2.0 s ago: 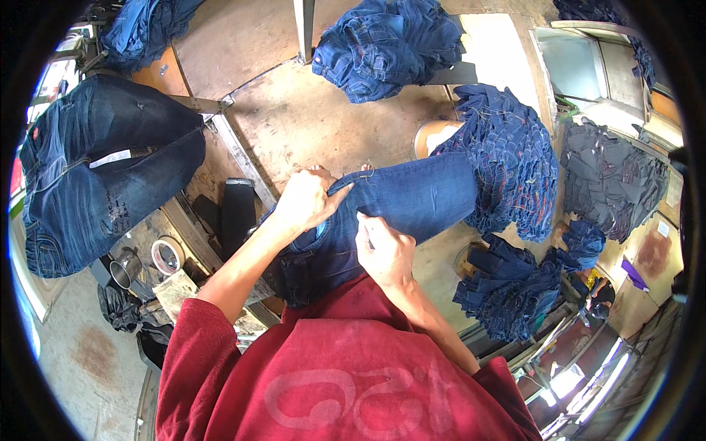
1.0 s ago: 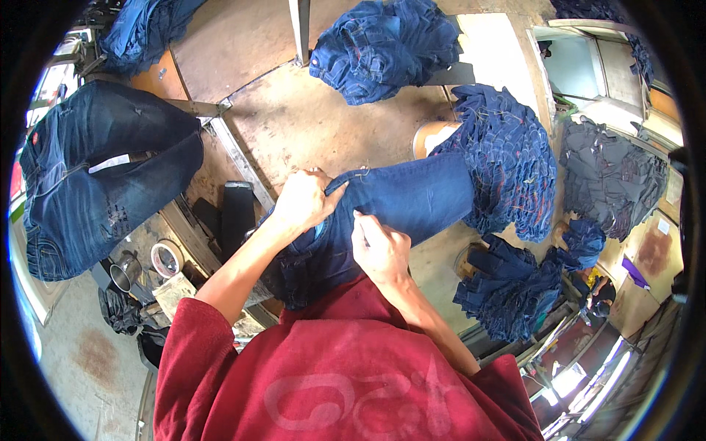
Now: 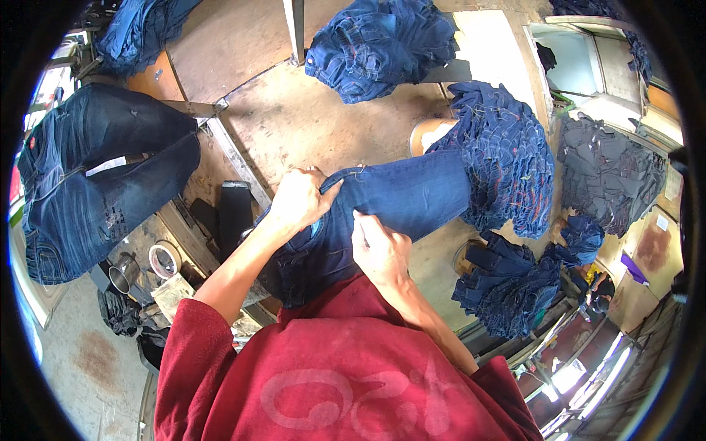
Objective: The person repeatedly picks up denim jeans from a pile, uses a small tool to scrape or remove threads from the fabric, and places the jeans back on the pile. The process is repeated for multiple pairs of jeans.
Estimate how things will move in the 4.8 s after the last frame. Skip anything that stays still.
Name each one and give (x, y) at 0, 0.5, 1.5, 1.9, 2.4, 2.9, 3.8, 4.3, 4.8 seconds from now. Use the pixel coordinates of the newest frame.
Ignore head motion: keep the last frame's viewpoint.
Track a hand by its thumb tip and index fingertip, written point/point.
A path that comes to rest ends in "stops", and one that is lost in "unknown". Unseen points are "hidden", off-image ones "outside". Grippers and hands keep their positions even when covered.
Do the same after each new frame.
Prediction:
blue denim jeans: (367, 205) (357, 221) (371, 216) (368, 217) (369, 215) (370, 215) (372, 215) (395, 194) (400, 191)
small white scraping tool: (356, 215) (409, 222) (420, 252) (416, 255) (401, 256) (370, 266) (398, 229) (442, 185) (440, 211)
left hand: (338, 183)/(319, 190) (298, 253)/(251, 241) (329, 252)/(341, 239) (327, 258)/(340, 240) (327, 261)/(338, 242) (329, 262)/(335, 240) (332, 269)/(335, 240) (392, 217)/(385, 210) (389, 234)/(389, 210)
right hand: (358, 223)/(359, 226) (410, 229)/(413, 219) (417, 256)/(420, 249) (412, 261)/(416, 252) (399, 263)/(406, 255) (371, 266)/(381, 271) (399, 230)/(407, 237) (445, 182)/(435, 187) (441, 221)/(446, 214)

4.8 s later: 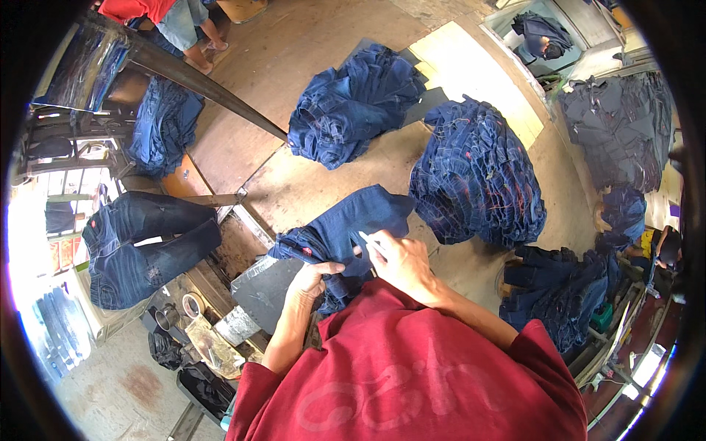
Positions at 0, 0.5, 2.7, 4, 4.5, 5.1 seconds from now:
blue denim jeans: (344, 232) (349, 232) (311, 258) (325, 249) stops
small white scraping tool: (367, 238) (349, 260) (386, 209) (327, 253) (333, 261) (329, 255)
left hand: (339, 269)/(342, 249) (335, 272)/(343, 250) (263, 303)/(242, 294) (333, 189)/(319, 201) stops
right hand: (372, 247)/(374, 239) (356, 267)/(357, 254) (384, 215)/(388, 209) (332, 261)/(328, 257) stops

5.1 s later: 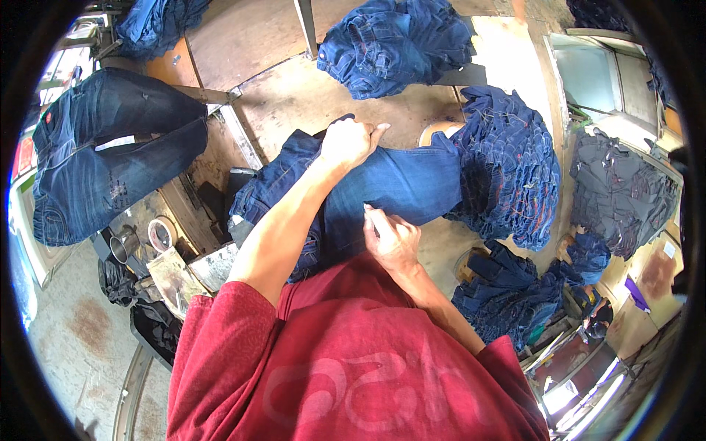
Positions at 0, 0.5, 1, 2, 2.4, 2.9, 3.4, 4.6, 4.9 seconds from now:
blue denim jeans: (359, 195) (361, 196) (361, 194) (336, 184) (336, 171) (348, 165) (355, 165) (319, 183) (415, 140)
small white scraping tool: (367, 208) (371, 214) (372, 209) (428, 212) (428, 232) (388, 243) (367, 264) (460, 160) (560, 108)
left hand: (388, 129)/(365, 138) (388, 129)/(363, 138) (387, 130)/(365, 139) (311, 258)/(285, 247) (334, 236)/(336, 222) (345, 259)/(354, 246) (338, 264)/(348, 245) (305, 229)/(303, 220) (416, 181)/(408, 163)
right hand: (370, 218)/(369, 213) (373, 219)/(373, 217) (373, 218)/(374, 215) (424, 221)/(432, 206) (425, 240)/(429, 224) (388, 255)/(393, 248) (372, 275)/(374, 263) (457, 153)/(457, 158) (559, 95)/(551, 101)

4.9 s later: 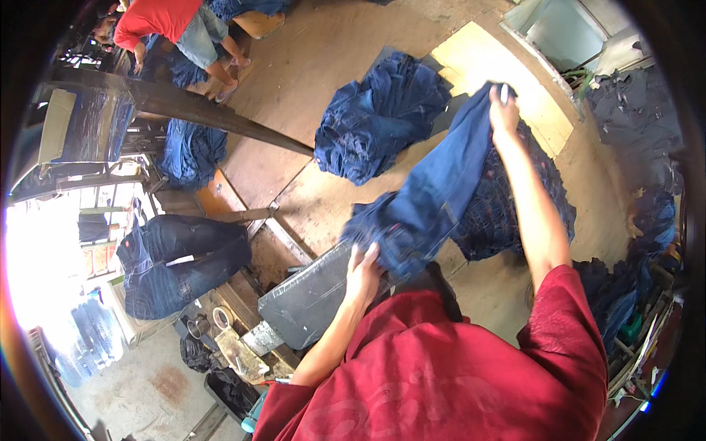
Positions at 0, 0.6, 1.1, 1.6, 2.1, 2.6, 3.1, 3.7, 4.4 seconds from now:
blue denim jeans: (425, 198) (375, 127) stops
blue denim jeans: hidden hidden (550, 203) (516, 204) (415, 233) (339, 284) (363, 269) (385, 247) (419, 221)
small white scraping tool: (504, 95) (547, 148) (571, 188) hidden hidden hidden (479, 200) (532, 173) (611, 162)
left hand: (375, 245)/(372, 233) (309, 158)/(305, 155) (400, 198)/(401, 192) (468, 183)/(485, 189) (314, 279)/(330, 270) (275, 327)/(255, 321) (311, 303)/(307, 285) (322, 268)/(317, 250) (449, 247)/(445, 215)
right hand: (491, 84)/(496, 94) (546, 128)/(553, 125) (564, 191)/(571, 186) (469, 246)/(478, 235) (361, 334)/(359, 319) (396, 235)/(408, 225) (450, 197)/(462, 208) (502, 155)/(507, 154) (569, 117)/(586, 150)

